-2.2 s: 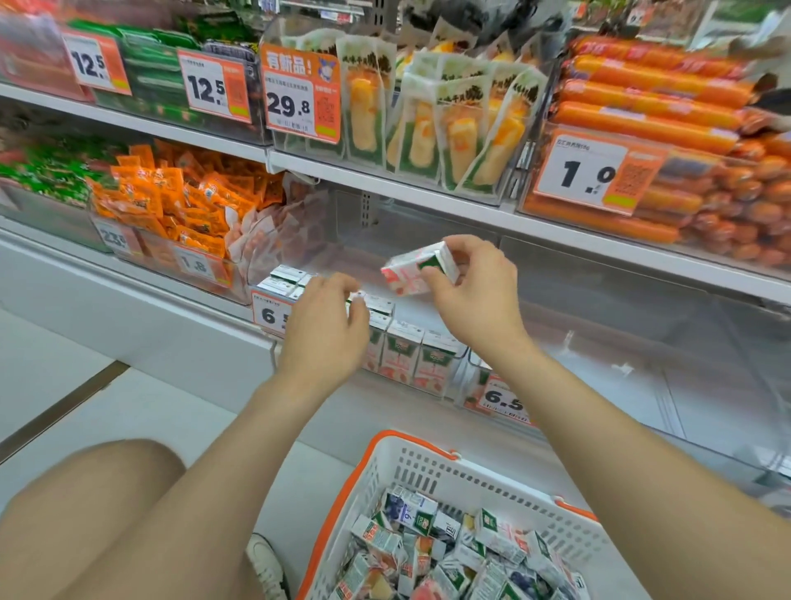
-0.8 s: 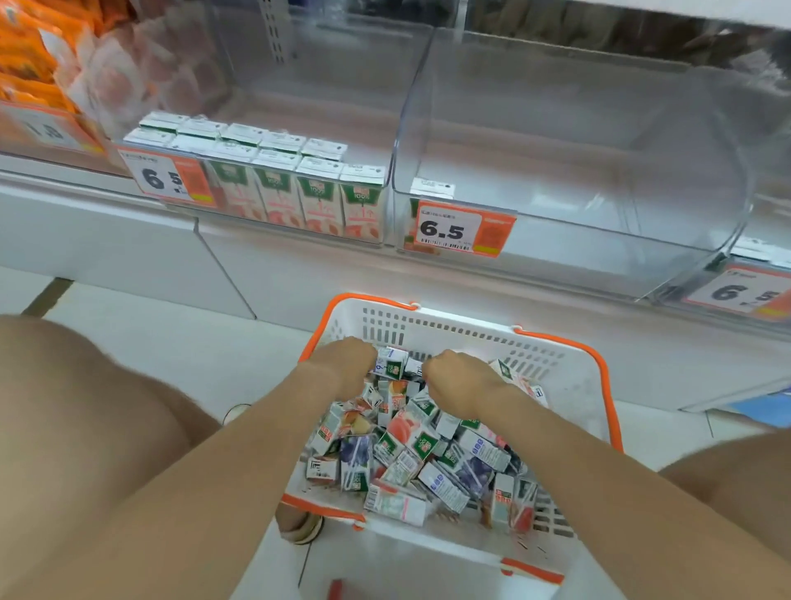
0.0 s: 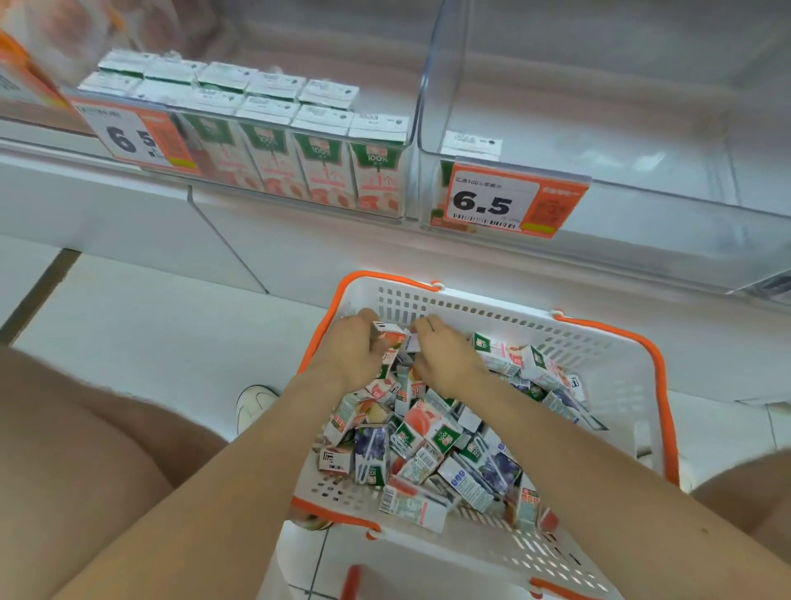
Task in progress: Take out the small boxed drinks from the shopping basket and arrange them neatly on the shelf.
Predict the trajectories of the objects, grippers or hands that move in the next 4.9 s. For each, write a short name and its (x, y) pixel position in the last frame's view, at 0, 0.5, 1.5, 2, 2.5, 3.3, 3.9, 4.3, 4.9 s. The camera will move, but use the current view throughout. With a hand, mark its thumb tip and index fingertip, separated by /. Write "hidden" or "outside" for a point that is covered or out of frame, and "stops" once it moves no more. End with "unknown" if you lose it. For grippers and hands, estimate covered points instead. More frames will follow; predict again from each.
orange juice carton: (387, 339) (416, 340) (548, 111) (521, 146) (515, 151) (505, 158) stops
purple grape juice carton: (414, 341) (482, 357) (688, 156) (736, 90) outside outside outside outside outside
pink peach juice carton: hidden (515, 417) (515, 417) (515, 417) (515, 417) (515, 417) (515, 417) (515, 417) (499, 410)
left hand: (388, 335)/(377, 324) (418, 305)/(398, 318) (584, 127)/(609, 26) (535, 146)/(579, 138) outside outside (752, 259)/outside (476, 407)/(493, 406) (434, 467)/(426, 448)
right hand: (423, 354)/(416, 329) (488, 319)/(470, 307) (738, 91)/(709, 57) (784, 31)/outside outside outside outside (594, 441)/(613, 463) (518, 435)/(512, 389)

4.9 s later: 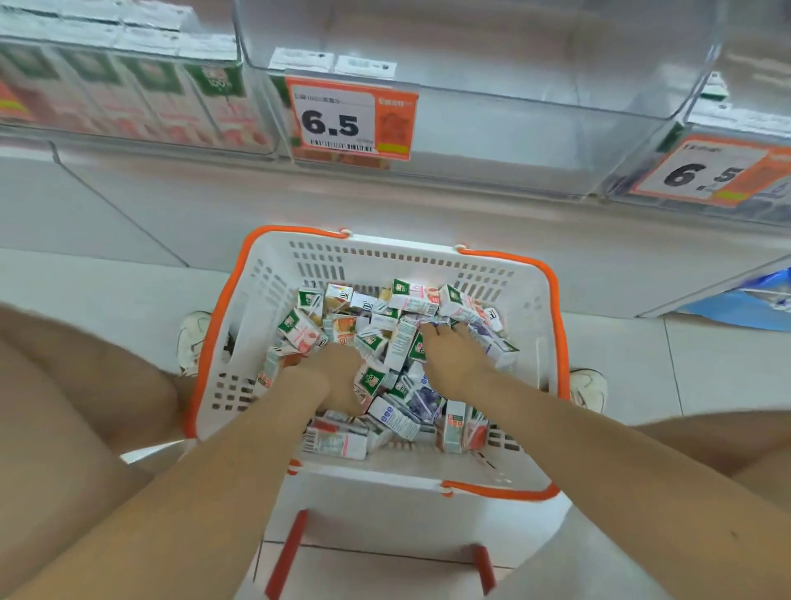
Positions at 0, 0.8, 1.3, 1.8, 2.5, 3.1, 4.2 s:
orange juice carton: hidden (361, 272) (268, 211) outside (51, 35) outside (419, 87)
pink peach juice carton: (420, 348) (433, 286) (384, 218) outside (199, 13) hidden (213, 16)
left hand: (358, 405)/(347, 388) (340, 291)/(329, 275) (316, 259)/(282, 195) outside outside outside (315, 138)/(310, 106)
right hand: (437, 367)/(430, 327) (433, 280)/(432, 279) (386, 207)/(405, 177) outside outside/(254, 19) outside (438, 21)/(413, 21)

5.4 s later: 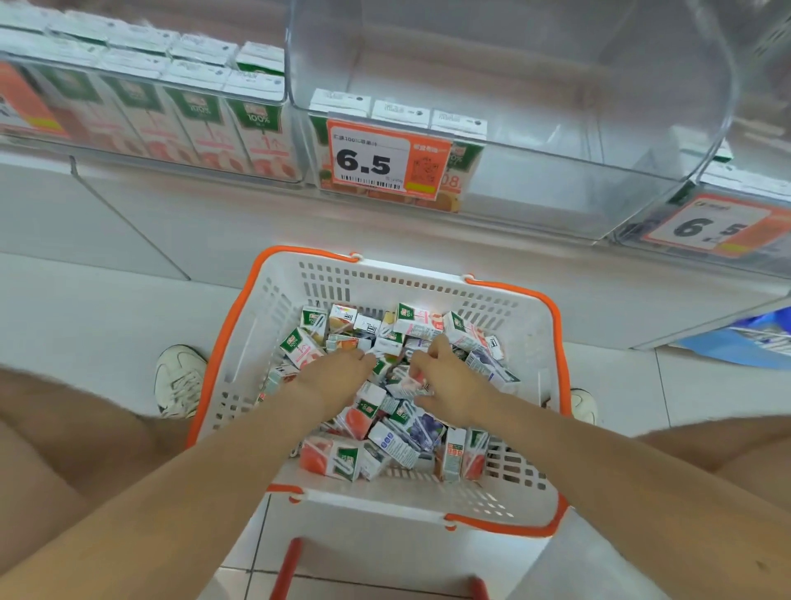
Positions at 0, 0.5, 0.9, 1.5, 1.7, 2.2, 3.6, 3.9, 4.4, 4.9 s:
pink peach juice carton: hidden (368, 340) (361, 304) (253, 183) (128, 65) outside outside stops
pink peach juice carton: (408, 381) (433, 330) (441, 291) (325, 190) (212, 80) outside outside stops
left hand: (337, 391)/(361, 370) (369, 348)/(368, 318) (403, 306)/(402, 291) (232, 129)/(261, 160) outside/(130, 27) outside (50, 38)/(11, 57) (73, 91)/(40, 68) unknown
right hand: (421, 399)/(419, 377) (448, 332)/(443, 325) (430, 289)/(424, 279) (313, 185)/(330, 135) (203, 97)/(259, 15) outside outside (71, 6)/(55, 33) (385, 356)/(385, 369) (426, 413)/(411, 392)

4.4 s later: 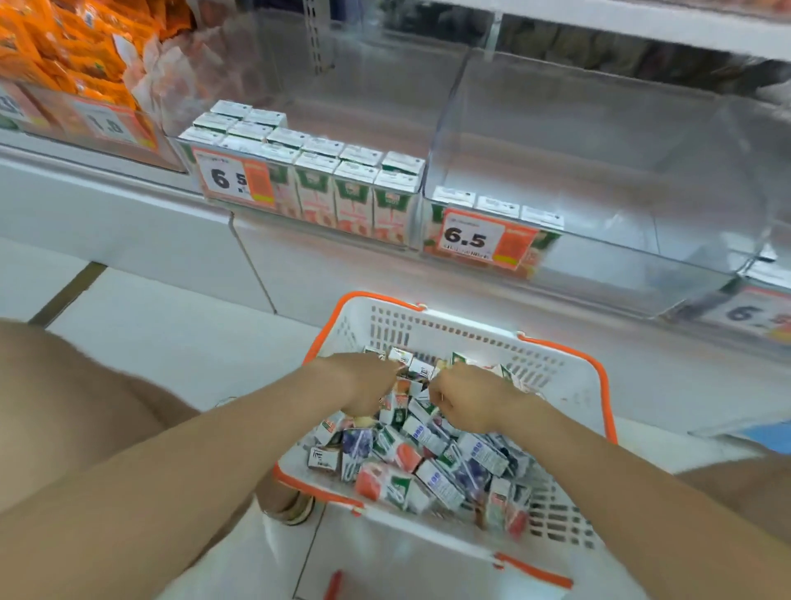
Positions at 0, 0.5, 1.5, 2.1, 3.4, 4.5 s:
orange juice carton: hidden hidden (426, 354) (505, 245) (578, 254) (575, 251)
purple grape juice carton: hidden hidden (486, 361) (555, 286) (688, 210) outside
right hand: (452, 398)/(450, 411) (479, 463)/(464, 441) (478, 325)/(469, 304) (574, 237)/(533, 223) (731, 174)/(724, 138) outside/(769, 243)

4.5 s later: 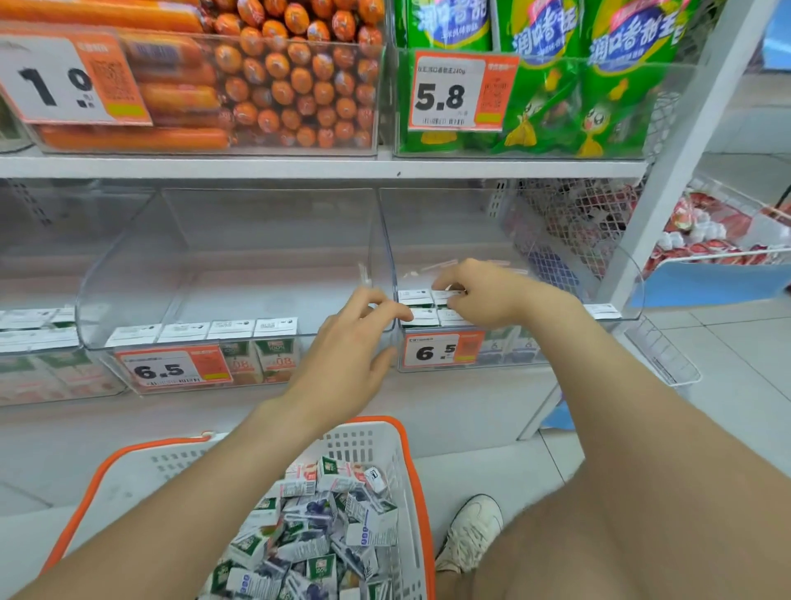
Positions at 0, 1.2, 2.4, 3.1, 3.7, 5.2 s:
pink peach juice carton: hidden hidden (262, 505) (270, 434) (398, 330) (39, 306)
purple grape juice carton: hidden hidden (329, 453) (330, 386) (503, 274) (474, 304)
left hand: (392, 349)/(411, 318) (260, 538)/(273, 509) (275, 495)/(271, 467) (271, 403)/(290, 366) (391, 307)/(409, 276) (48, 301)/(72, 294)
right hand: (459, 298)/(437, 287) (375, 522)/(359, 516) (349, 441)/(351, 460) (308, 367)/(319, 349) (489, 287)/(511, 256) (102, 308)/(100, 263)

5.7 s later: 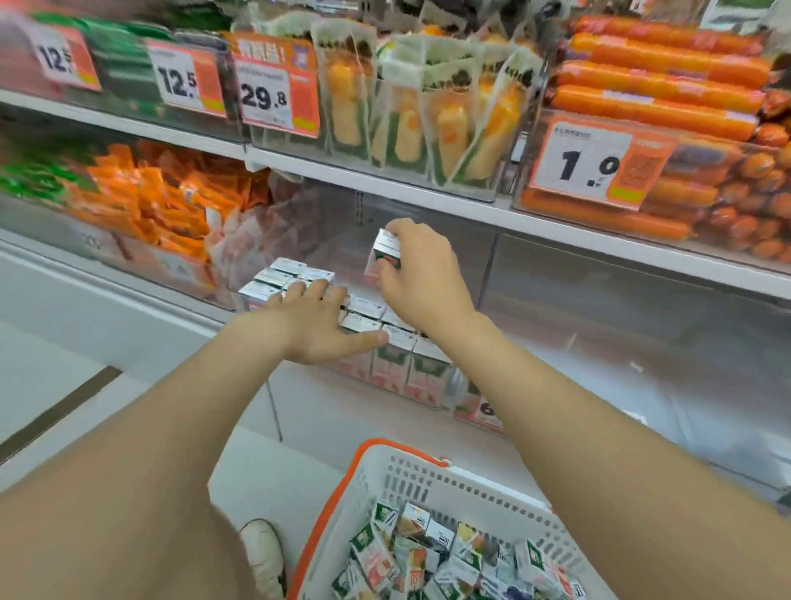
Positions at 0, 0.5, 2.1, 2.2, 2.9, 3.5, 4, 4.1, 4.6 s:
pink peach juice carton: (384, 252) (338, 283) hidden hidden (358, 303) (358, 303) hidden hidden hidden
purple grape juice carton: hidden hidden hidden outside (518, 577) (580, 532) (372, 357) (351, 347) (309, 319)
pink peach juice carton: hidden hidden outside outside (528, 514) (577, 479) (444, 329) (423, 290) (374, 301)
right hand: (385, 264)/(389, 238) (361, 285)/(346, 279) outside outside (505, 507)/(515, 465) (574, 396)/(566, 441) (464, 335)/(466, 308) (435, 290)/(438, 268) (399, 301)/(396, 305)

